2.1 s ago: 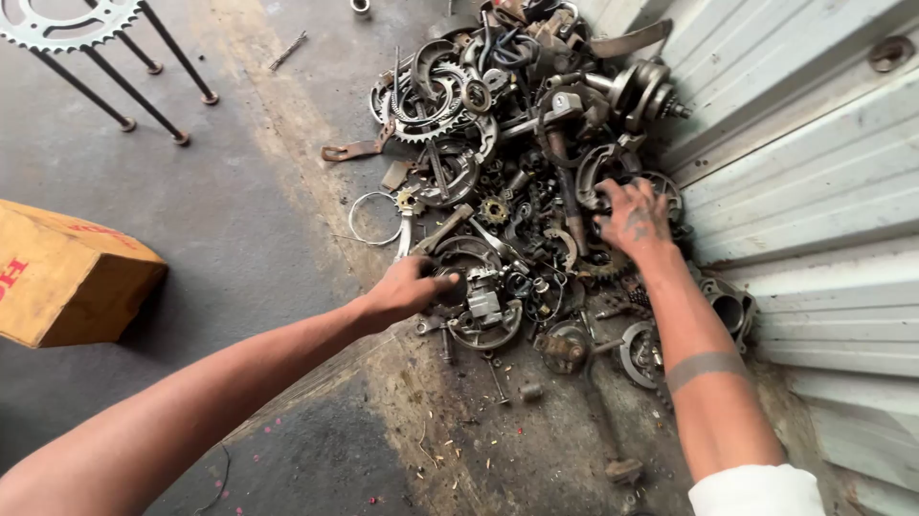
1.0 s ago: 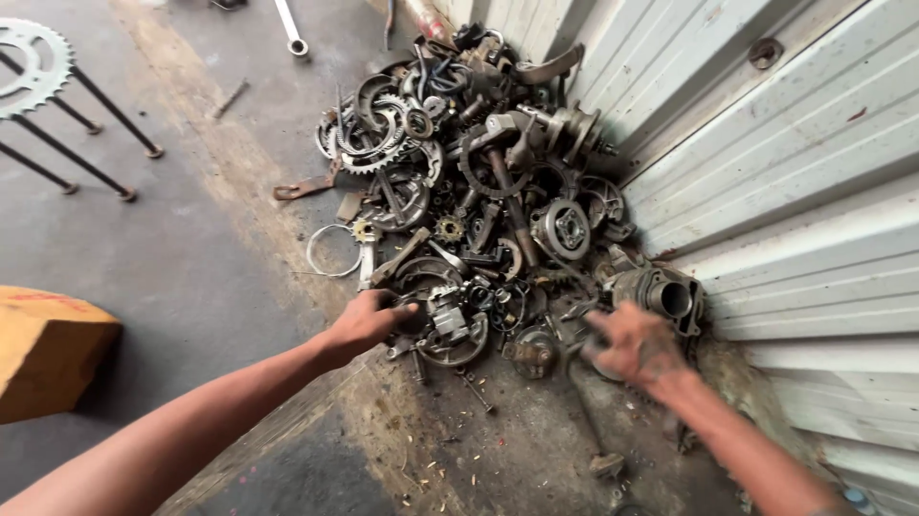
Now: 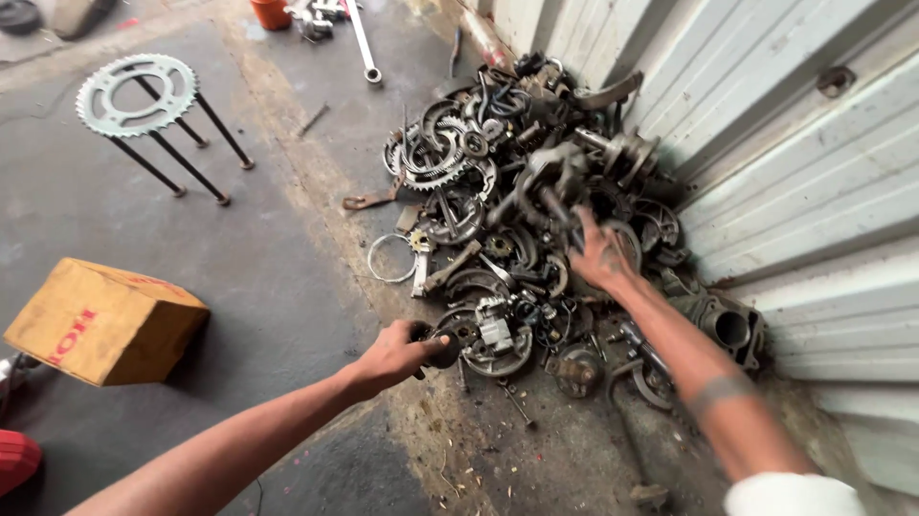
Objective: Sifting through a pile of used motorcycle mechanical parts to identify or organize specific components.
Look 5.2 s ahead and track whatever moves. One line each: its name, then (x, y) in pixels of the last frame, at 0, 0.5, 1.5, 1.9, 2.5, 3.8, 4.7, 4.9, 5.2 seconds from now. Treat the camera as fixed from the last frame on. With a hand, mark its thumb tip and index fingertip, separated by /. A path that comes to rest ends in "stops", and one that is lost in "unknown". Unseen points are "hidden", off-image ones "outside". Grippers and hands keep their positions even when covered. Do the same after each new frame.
small piston with brass-coloured skirt: (441, 348) (470, 352) (453, 326) (478, 318) (513, 298) outside outside outside hidden
steering stem with fork clamp: (553, 193) (586, 302) stops
toothed clutch friction ring: (549, 196) (598, 320) (603, 334) stops
steel crankshaft with connecting rod: (625, 158) (625, 158) (599, 182) (665, 216) (645, 224) stops
left hand: (445, 340)/(436, 349) (475, 346)/(465, 343) (457, 321)/(452, 322) (486, 316)/(477, 312) (512, 317)/(516, 283) outside/(165, 478) outside outside (230, 410)/(212, 368)
right hand: (581, 246)/(584, 210) (639, 372)/(633, 322) (585, 217)/(602, 167) (666, 260)/(695, 233) (547, 293)/(541, 268) (250, 469)/(223, 417) outside unknown

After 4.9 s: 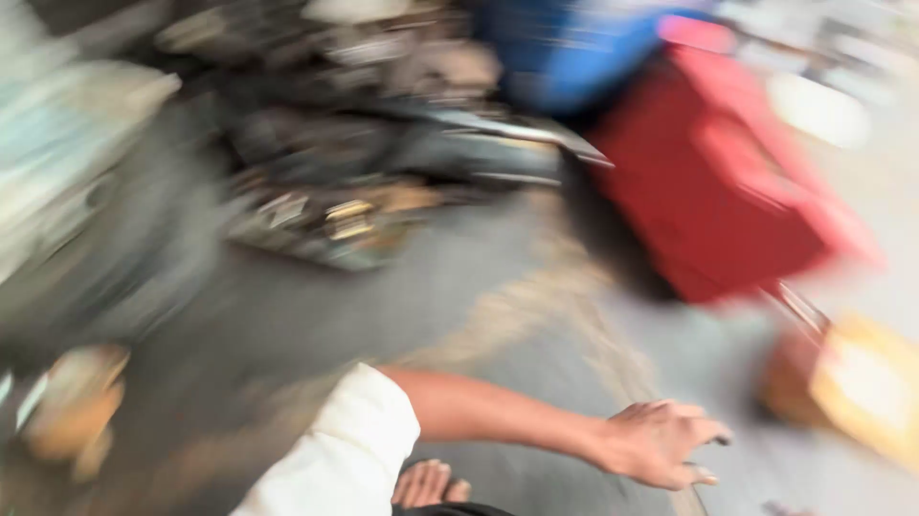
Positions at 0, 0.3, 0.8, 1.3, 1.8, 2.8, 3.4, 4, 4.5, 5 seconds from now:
left hand: (703, 481)/(718, 439) outside outside outside outside outside outside outside outside outside

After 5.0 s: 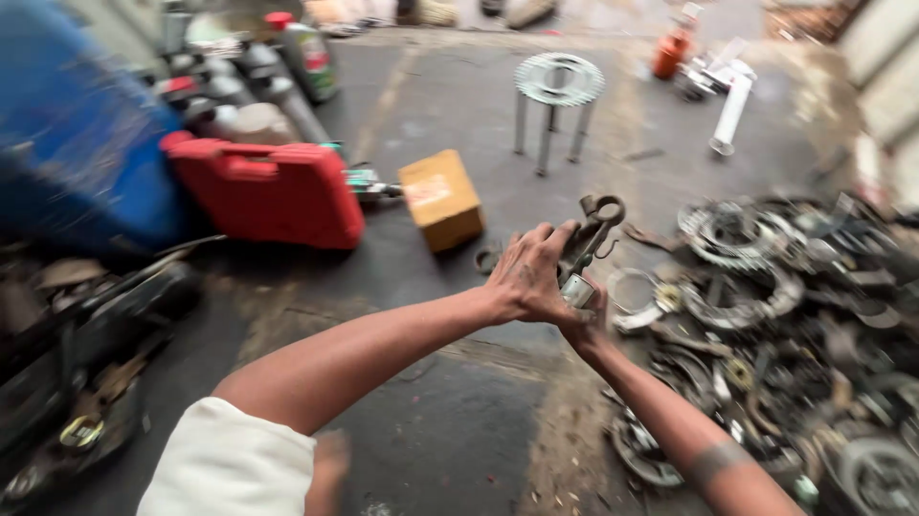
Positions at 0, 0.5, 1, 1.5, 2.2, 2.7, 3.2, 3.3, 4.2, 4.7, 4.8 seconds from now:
steering stem with fork clamp: (582, 265) (418, 290) (54, 416) outside outside hidden hidden hidden hidden hidden hidden
steel crankshaft with connecting rod: outside outside outside outside outside outside outside outside outside (789, 507) (734, 495)
curved brake shoe: hidden hidden hidden hidden hidden hidden hidden hidden (761, 455) (695, 425) (682, 419)
left hand: (588, 317)/(568, 224) (428, 315)/(408, 304) (47, 409)/(54, 414) outside outside (185, 217)/(171, 169) (634, 344)/(673, 339) (647, 356)/(683, 353) (727, 471)/(744, 455) (728, 470)/(733, 492) (705, 491)/(704, 449)
right hand: (550, 297)/(571, 277) (452, 314)/(452, 300) (127, 394)/(112, 383) outside outside (334, 283)/(301, 282) (651, 331)/(666, 309) (659, 342)/(680, 318) (872, 422)/outside outside outside/(738, 493)

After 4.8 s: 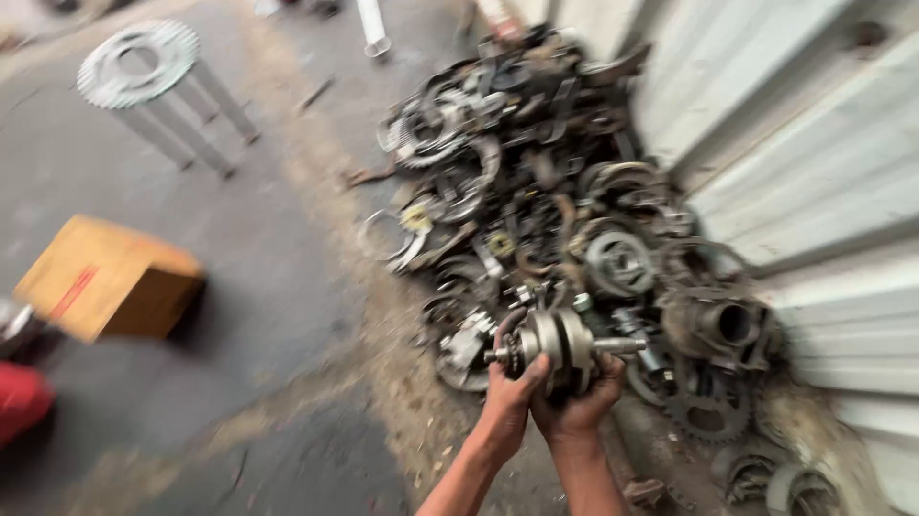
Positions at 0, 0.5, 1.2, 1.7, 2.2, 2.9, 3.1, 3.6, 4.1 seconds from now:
steel crankshaft with connecting rod: (557, 348) (245, 495) (153, 514) outside outside (143, 490) (132, 426) (178, 394) (223, 368)
curved brake shoe: (506, 306) (446, 328) stops
left hand: (544, 355)/(531, 312) (349, 451)/(386, 398) (311, 470)/(356, 399) (319, 440)/(381, 384) (354, 446)/(370, 393) (346, 409)/(349, 381) (364, 377)/(317, 336) (375, 360)/(366, 339) (386, 364)/(372, 338)
right hand: (604, 351)/(576, 321) (437, 387)/(411, 394) (356, 413)/(376, 418) (353, 408)/(381, 403) (404, 415)/(404, 399) (359, 409)/(359, 386) (339, 355)/(341, 333) (355, 354)/(347, 330) (353, 357)/(338, 333)

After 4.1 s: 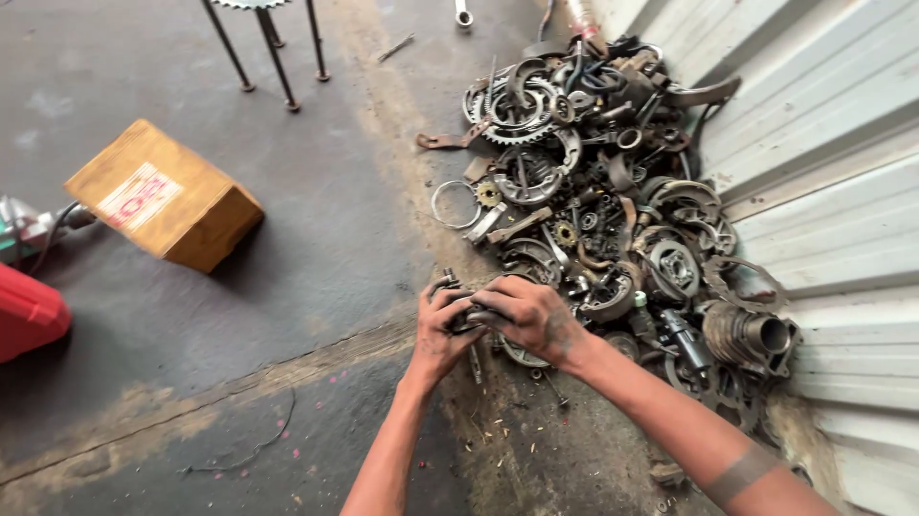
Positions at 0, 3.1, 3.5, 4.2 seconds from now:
steel crankshaft with connecting rod: (462, 308) outside outside outside
left hand: (483, 331)/(476, 304) outside outside outside
right hand: (485, 319)/(476, 294) (283, 468)/(260, 465) outside outside

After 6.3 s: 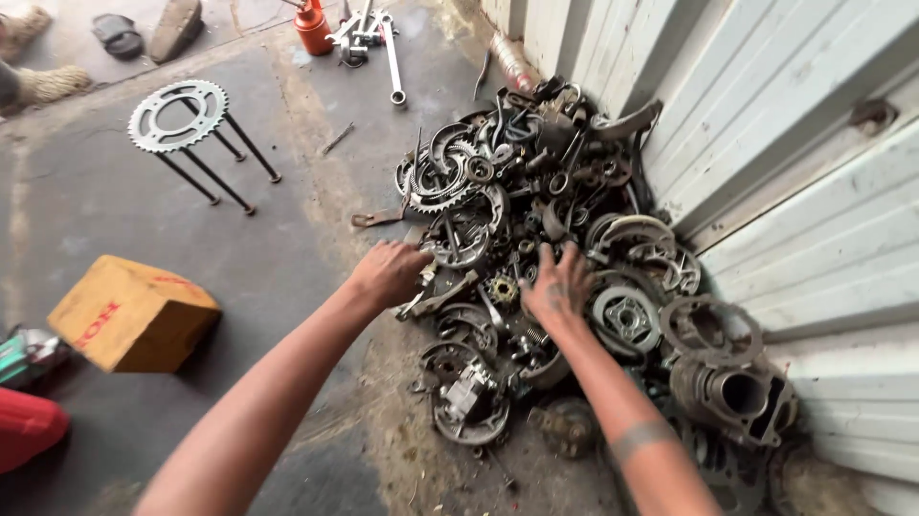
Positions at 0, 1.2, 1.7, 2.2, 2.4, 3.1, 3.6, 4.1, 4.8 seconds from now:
round aluminium clutch hub: (626, 320) (626, 320) (626, 320) (626, 320) (631, 317) (541, 355) (560, 363) (560, 363) hidden
finned engine cylinder block: (732, 397) (732, 397) (732, 397) (732, 397) (732, 397) (732, 397) (730, 394) (731, 351) (508, 331)
stack of large silver sprockets: (438, 176) (441, 203) (400, 238) (366, 230) stops
left hand: (417, 282)/(422, 265) (419, 250)/(468, 229) (364, 264)/(409, 266) (319, 268)/(368, 259) (318, 267)/(370, 256) (419, 346)/(475, 343) (436, 374)/(484, 358) (569, 423)/(565, 320) (445, 311)/(470, 284)
right hand: (519, 284)/(547, 245) (544, 261)/(545, 233) (532, 305)/(525, 289) (549, 368)/(554, 330) (602, 340)/(630, 300) (537, 381)/(554, 318) (713, 440)/(742, 349) (697, 381)/(746, 328) (558, 286)/(513, 279)

